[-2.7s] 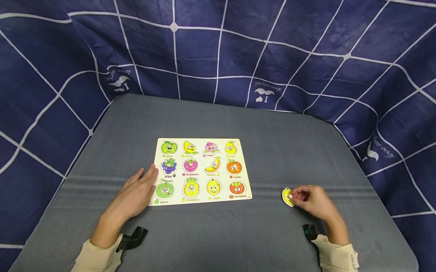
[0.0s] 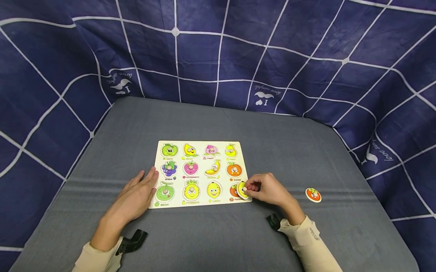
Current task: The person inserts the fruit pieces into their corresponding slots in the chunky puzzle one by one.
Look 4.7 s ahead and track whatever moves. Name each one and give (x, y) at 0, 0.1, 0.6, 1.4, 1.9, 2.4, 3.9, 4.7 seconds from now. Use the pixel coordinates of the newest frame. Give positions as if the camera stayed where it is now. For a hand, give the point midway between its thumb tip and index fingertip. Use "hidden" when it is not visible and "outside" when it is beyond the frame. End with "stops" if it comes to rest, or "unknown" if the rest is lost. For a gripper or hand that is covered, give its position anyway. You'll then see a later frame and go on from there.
yellow lemon puzzle piece: (243, 190) (241, 190) (231, 189) (215, 189) stops
right hand: (243, 194) (242, 193) (231, 193) (215, 193) (213, 193) (213, 194) (245, 191) (266, 190)

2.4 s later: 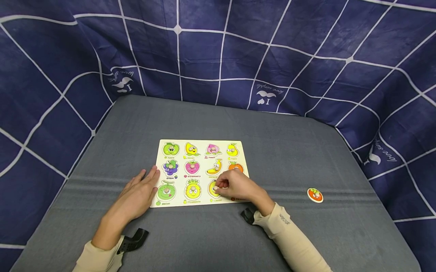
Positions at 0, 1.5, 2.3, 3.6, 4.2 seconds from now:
right hand: (214, 193) (247, 191) (267, 190) (297, 193) (316, 195)

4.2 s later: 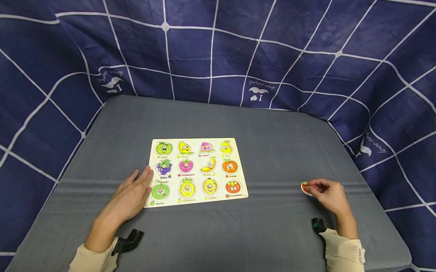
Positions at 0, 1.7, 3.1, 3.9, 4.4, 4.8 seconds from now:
orange-red persimmon puzzle piece: (307, 188) (306, 188) (287, 186) (274, 184) (266, 184) (259, 184)
right hand: (309, 189) (311, 192) (291, 189) (277, 188) (268, 187) (261, 187)

